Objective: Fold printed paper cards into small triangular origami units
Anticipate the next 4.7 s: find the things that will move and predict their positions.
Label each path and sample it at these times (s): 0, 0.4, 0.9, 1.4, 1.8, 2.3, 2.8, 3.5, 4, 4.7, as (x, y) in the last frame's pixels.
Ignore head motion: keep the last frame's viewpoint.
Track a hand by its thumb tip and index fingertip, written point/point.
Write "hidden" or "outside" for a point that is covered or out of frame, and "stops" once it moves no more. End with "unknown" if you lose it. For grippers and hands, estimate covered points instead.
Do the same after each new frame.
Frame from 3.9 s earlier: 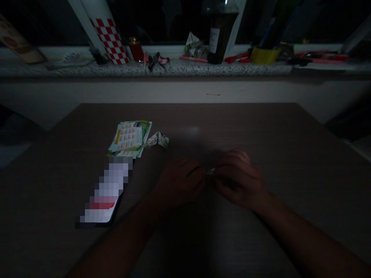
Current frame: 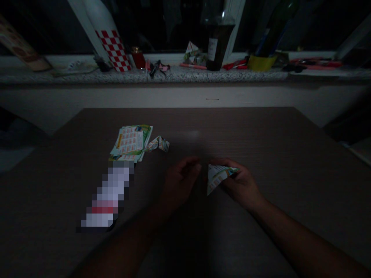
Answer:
folded printed paper card: (218, 175) (217, 179) (215, 180) (215, 187) (220, 188) (222, 192) (208, 171) (208, 162) (208, 159) (214, 170)
left hand: (200, 166)/(200, 161) (208, 172)/(210, 168) (208, 171)/(208, 173) (210, 173)/(211, 175) (214, 178)/(212, 181) (218, 186)/(216, 189) (203, 166)/(204, 172) (207, 179)/(206, 181) (198, 170)/(198, 163) (206, 177)/(210, 163)
right hand: (215, 176)/(211, 165) (212, 178)/(213, 172) (219, 176)/(216, 168) (216, 183)/(208, 180) (210, 187)/(212, 191) (209, 193)/(220, 198) (221, 171)/(218, 163) (213, 174)/(214, 170) (217, 164)/(217, 151) (210, 178)/(212, 162)

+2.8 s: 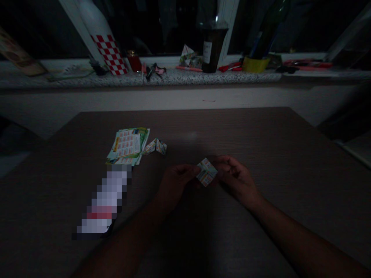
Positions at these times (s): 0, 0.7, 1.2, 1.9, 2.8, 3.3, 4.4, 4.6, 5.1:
folded printed paper card: (206, 172) (205, 163) (205, 161) (212, 171) (209, 182) (207, 188) (208, 192) (209, 191) (209, 194)
left hand: (200, 167)/(202, 174) (205, 181)/(204, 183) (196, 172)/(196, 165) (203, 179)/(208, 165) (206, 176)/(208, 176) (209, 182)/(208, 185) (205, 178)/(204, 185) (205, 179)/(207, 184) (206, 187)/(200, 192)
right hand: (218, 172)/(216, 164) (211, 175)/(211, 172) (215, 165)/(214, 152) (208, 179)/(209, 163) (209, 182)/(211, 175) (210, 193)/(209, 180) (207, 185)/(212, 185) (208, 184)/(211, 183) (210, 187)/(212, 187)

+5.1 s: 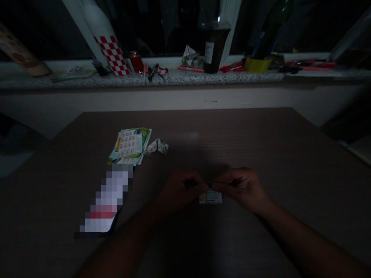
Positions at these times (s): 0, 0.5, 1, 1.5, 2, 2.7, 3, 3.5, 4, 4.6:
folded printed paper card: (211, 195) (213, 185) (215, 180) (211, 173) (212, 175) (213, 180) (214, 182) (211, 179) (212, 189) (211, 177)
left hand: (207, 187)/(202, 192) (210, 188)/(204, 196) (209, 183)/(212, 194) (206, 179)/(205, 193) (208, 182)/(210, 195) (210, 184)/(210, 196) (212, 186)/(207, 199) (206, 179)/(204, 183) (208, 183)/(210, 185) (209, 179)/(207, 176)
right hand: (212, 187)/(214, 187) (213, 180)/(211, 178) (217, 174)/(212, 177) (212, 184)/(222, 199) (212, 181)/(208, 179) (215, 176)/(208, 177) (215, 175)/(209, 177) (215, 176)/(215, 175) (214, 185)/(212, 183) (215, 175)/(215, 175)

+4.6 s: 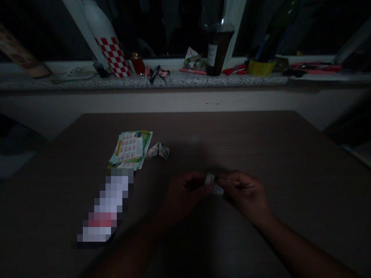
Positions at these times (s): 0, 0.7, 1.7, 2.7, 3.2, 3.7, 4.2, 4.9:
folded printed paper card: (214, 185) (213, 200) (212, 181) (211, 191) (212, 186) (212, 185) (212, 177) (214, 184)
left hand: (212, 186)/(210, 183) (211, 192)/(212, 193) (211, 188)/(209, 185) (198, 186)/(206, 179) (207, 193)/(209, 192) (205, 188)/(207, 188) (201, 178)/(204, 174) (205, 181)/(204, 186)
right hand: (218, 182)/(218, 183) (216, 192)/(218, 195) (213, 190)/(214, 185) (218, 184)/(209, 167) (221, 184)/(208, 177) (220, 184)/(210, 180) (223, 179)/(218, 175) (222, 181)/(223, 185)

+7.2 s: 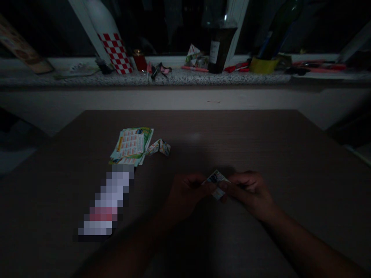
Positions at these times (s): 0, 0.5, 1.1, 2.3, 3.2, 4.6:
folded printed paper card: (217, 184) (217, 185) (216, 197) (215, 172) (214, 180) (217, 187)
left hand: (217, 186)/(216, 192) (215, 186)/(214, 192) (218, 189)/(219, 190) (207, 182)/(209, 178) (210, 184)/(204, 182) (214, 180)/(214, 185)
right hand: (220, 184)/(221, 197) (219, 186)/(222, 200) (223, 193)/(213, 183) (224, 179)/(223, 180) (218, 179)/(225, 186) (221, 186)/(228, 211)

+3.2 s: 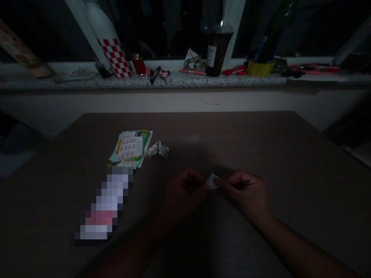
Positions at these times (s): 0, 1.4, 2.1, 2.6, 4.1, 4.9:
folded printed paper card: (213, 182) (216, 189) (216, 189) (217, 186) (209, 190) (218, 198)
left hand: (209, 186)/(203, 184) (213, 182)/(213, 187) (212, 183)/(210, 188) (210, 181)/(208, 186) (208, 180)/(205, 188) (214, 187)/(219, 208)
right hand: (216, 181)/(224, 188) (219, 188)/(227, 213) (212, 197)/(230, 214) (210, 200)/(224, 215) (217, 192)/(211, 183) (211, 195)/(215, 196)

